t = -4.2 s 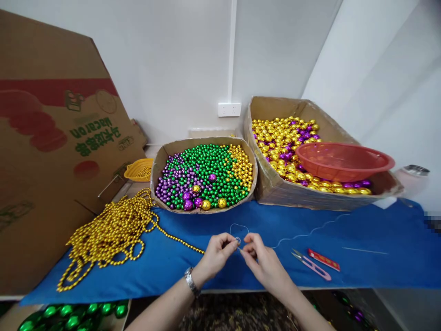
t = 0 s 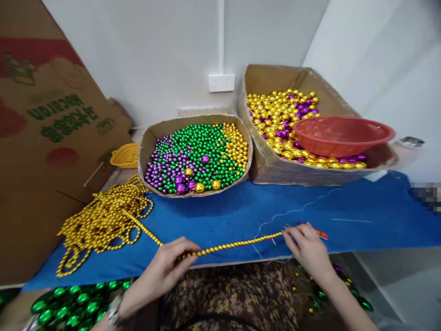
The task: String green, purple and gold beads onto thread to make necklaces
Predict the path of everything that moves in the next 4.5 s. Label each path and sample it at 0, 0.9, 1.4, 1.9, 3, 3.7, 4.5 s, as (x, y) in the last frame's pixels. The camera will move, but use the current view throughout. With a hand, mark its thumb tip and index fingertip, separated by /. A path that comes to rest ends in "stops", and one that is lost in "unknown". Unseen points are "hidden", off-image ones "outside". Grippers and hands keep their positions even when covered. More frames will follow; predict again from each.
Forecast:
long gold bead chain: (107, 221) (107, 224) (107, 220) (103, 222) (108, 222) (102, 222) (115, 211)
short gold bead strand on white thread: hidden hidden hidden hidden hidden (234, 197) (291, 188)
left hand: (192, 259)/(199, 256) (191, 252)/(194, 252) (190, 249)/(192, 250) (187, 250)/(188, 250) (181, 250)/(186, 251) (202, 226)/(197, 233) (181, 216)/(178, 220)
right hand: (282, 233)/(282, 234) (276, 234)/(276, 237) (275, 236)/(276, 239) (274, 239)/(276, 240) (275, 235)/(275, 240) (203, 230)/(204, 229) (305, 230)/(302, 224)

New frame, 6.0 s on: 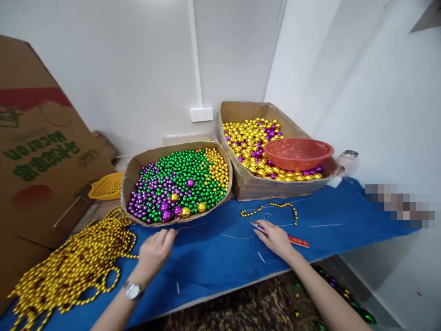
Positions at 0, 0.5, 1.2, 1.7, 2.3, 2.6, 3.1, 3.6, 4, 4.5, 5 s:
short gold bead strand on white thread: (271, 204) (272, 206) (274, 209) (278, 211) (290, 214) (270, 217) (258, 218) stops
pink thread snips: (262, 229) (269, 255) outside (355, 288) (324, 243) (313, 242) stops
long beading needle: (325, 225) (325, 225) (325, 225) (325, 225) (325, 225) (331, 222) (299, 222) (257, 242) (256, 242) (256, 242) (255, 246)
left hand: (172, 236)/(173, 232) (217, 234)/(220, 231) (321, 265)/(320, 270) (334, 270)/(334, 276) (289, 224)/(287, 229) (246, 212)/(244, 215) (247, 229)/(246, 235) (248, 235)/(248, 239) (247, 235)/(247, 239) (248, 236)/(247, 240) (250, 235)/(250, 238)
right hand: (258, 230)/(254, 224) (272, 254)/(268, 256) outside (356, 290)/(347, 283) (328, 248)/(321, 238) (315, 232)/(315, 226) (302, 226)/(295, 224) (265, 250)/(258, 249) (264, 251)/(256, 250) (264, 251)/(256, 250) (261, 250)/(252, 251)

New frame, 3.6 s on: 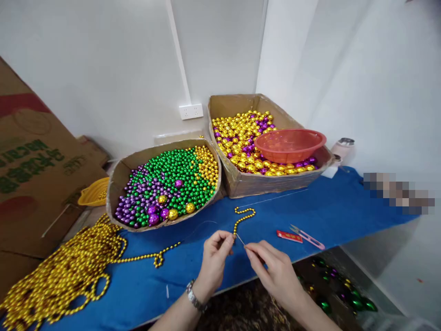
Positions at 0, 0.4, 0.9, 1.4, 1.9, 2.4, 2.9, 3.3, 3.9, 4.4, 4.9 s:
short gold bead strand on white thread: (244, 218) (244, 218) (244, 217) (244, 218) (247, 216) (270, 194) (277, 201) (283, 207) stops
long beading needle: (243, 243) (242, 243) (242, 243) (242, 247) (268, 259) (312, 126) (259, 179) (224, 213) (210, 218) (209, 220) (211, 225)
small green bead: hidden hidden hidden hidden hidden hidden hidden hidden (187, 202) (187, 208) (190, 214)
left hand: (233, 236)/(234, 240) (232, 236)/(234, 240) (233, 237)/(234, 241) (236, 236)/(237, 238) (241, 221)/(239, 227) (225, 221)/(227, 226) (216, 230)/(217, 233) (181, 199)/(185, 199) (185, 201)/(189, 198) (183, 205)/(190, 204) (189, 210)/(195, 208)
right hand: (250, 251)/(244, 250) (249, 252)/(242, 251) (249, 252)/(241, 251) (246, 251)/(238, 252) (248, 241)/(242, 234) (297, 132)/(294, 141) unknown

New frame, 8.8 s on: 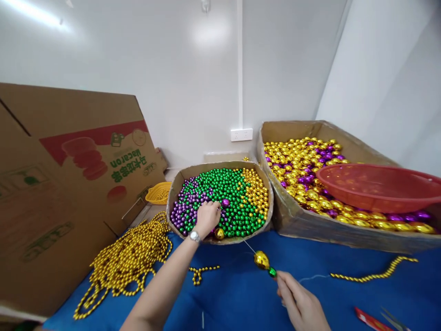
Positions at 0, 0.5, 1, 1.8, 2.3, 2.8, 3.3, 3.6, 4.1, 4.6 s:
long beading needle: (255, 253) (253, 250) (253, 255) (250, 272) (246, 274) (243, 276) (240, 294) (243, 293) (253, 295) (255, 295)
small green bead: (272, 272) (273, 273) (274, 277) (298, 300) stops
large gold bead: (261, 260) (260, 259) (260, 263) hidden hidden (301, 306) stops
large green ball bead: hidden hidden hidden hidden outside outside (206, 280) (209, 279) (232, 279) (234, 279)
left hand: (220, 209)/(222, 209) (235, 231)/(239, 229) (235, 235)/(241, 233) (235, 283)/(238, 271) outside outside/(126, 322) (213, 297)/(213, 262) (218, 299)/(214, 261) (244, 302)/(230, 265) (246, 299)/(232, 263)
right hand: (280, 282)/(272, 276) (284, 285)/(275, 275) (286, 288)/(275, 277) (270, 285)/(260, 277) unknown

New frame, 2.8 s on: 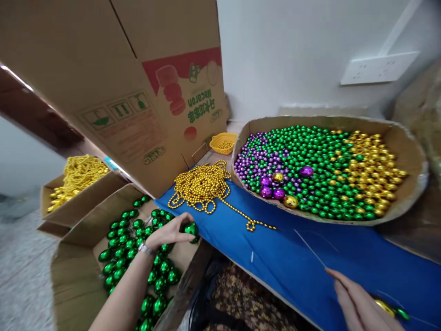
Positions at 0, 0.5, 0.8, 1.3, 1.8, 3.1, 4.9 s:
long beading needle: (310, 249) (313, 267) (318, 268) (330, 277) (331, 277) (335, 276) hidden
large green ball bead: (191, 231) (275, 235) (278, 236) (311, 252) (316, 253) (323, 253) (326, 257)
left hand: (194, 238)/(197, 224) (282, 253)/(284, 223) (288, 258)/(286, 223) (328, 282)/(310, 237) (334, 282)/(314, 236) (342, 281)/(321, 234) (337, 274)/(325, 236)
right hand: (336, 298)/(325, 275) (369, 318)/(343, 292) (384, 325)/(351, 295) (356, 306)/(333, 288) (356, 304)/(338, 286) (353, 300)/(335, 283) unknown

